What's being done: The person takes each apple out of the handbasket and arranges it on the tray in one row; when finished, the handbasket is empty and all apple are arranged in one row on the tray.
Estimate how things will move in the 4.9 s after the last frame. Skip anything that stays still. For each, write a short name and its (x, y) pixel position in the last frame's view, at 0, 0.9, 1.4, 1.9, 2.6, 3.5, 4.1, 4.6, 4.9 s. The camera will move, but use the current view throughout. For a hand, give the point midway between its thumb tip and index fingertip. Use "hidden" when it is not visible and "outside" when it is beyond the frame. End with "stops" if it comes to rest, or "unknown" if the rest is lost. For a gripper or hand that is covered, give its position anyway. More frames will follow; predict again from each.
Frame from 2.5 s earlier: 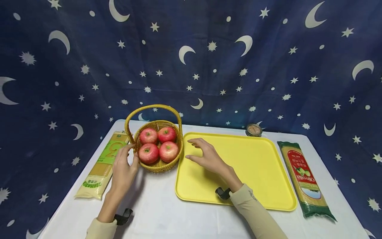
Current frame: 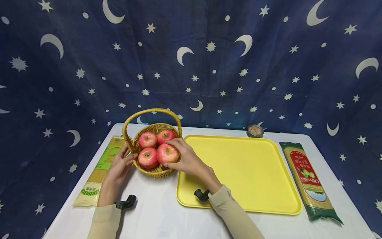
red apple: (168, 154) (191, 149) (195, 152) (194, 155) stops
right hand: (165, 154) (189, 150) (193, 152) (193, 155) (192, 150) (169, 152) (156, 155) (148, 156) (144, 159)

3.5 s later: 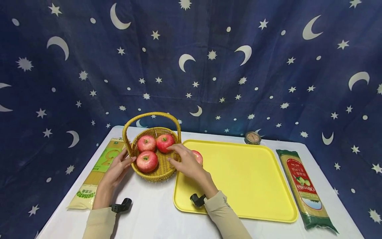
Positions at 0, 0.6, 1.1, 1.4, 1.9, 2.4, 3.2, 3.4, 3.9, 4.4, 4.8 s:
red apple: (147, 161) (147, 161) (146, 162) (146, 161) (147, 161) (151, 159) (181, 158) (192, 158) (213, 158) (216, 161) (214, 162)
right hand: (168, 155) (155, 158) (147, 159) (143, 161) (144, 161) (150, 158) (179, 159) (190, 159) (212, 158) (216, 161) (214, 162)

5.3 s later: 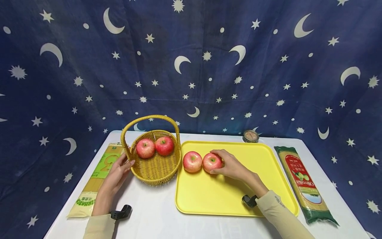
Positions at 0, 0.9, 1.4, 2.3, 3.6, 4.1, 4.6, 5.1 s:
deep red apple: (165, 146) (165, 146) (165, 146) (162, 147) (159, 159) (165, 158) (178, 158) (201, 157)
right hand: (211, 163) (192, 153) (167, 156) (151, 150) (156, 161) (161, 158) (174, 159) (198, 158)

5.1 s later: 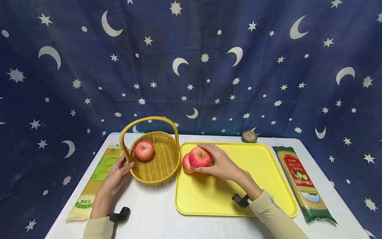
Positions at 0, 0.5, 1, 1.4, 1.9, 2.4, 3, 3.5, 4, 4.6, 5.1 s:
deep red apple: (200, 158) (224, 155) (236, 159) (234, 162) (231, 163) stops
right hand: (197, 158) (222, 156) (234, 158) (233, 161) (230, 162) (230, 163) (220, 153) (202, 150) (179, 151) (156, 150) (144, 149)

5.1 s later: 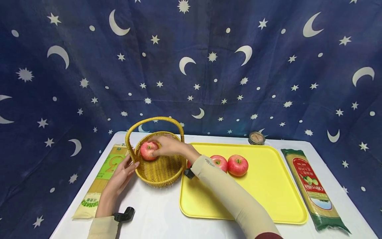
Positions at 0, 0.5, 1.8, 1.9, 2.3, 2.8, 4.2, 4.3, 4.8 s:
red apple: (149, 151) (149, 152) (154, 165) (155, 165) (159, 162) (169, 163) (235, 157) (241, 157) (261, 163)
right hand: (150, 149) (146, 152) (153, 166) (153, 166) (156, 164) (168, 163) (237, 157) (244, 157) (264, 161)

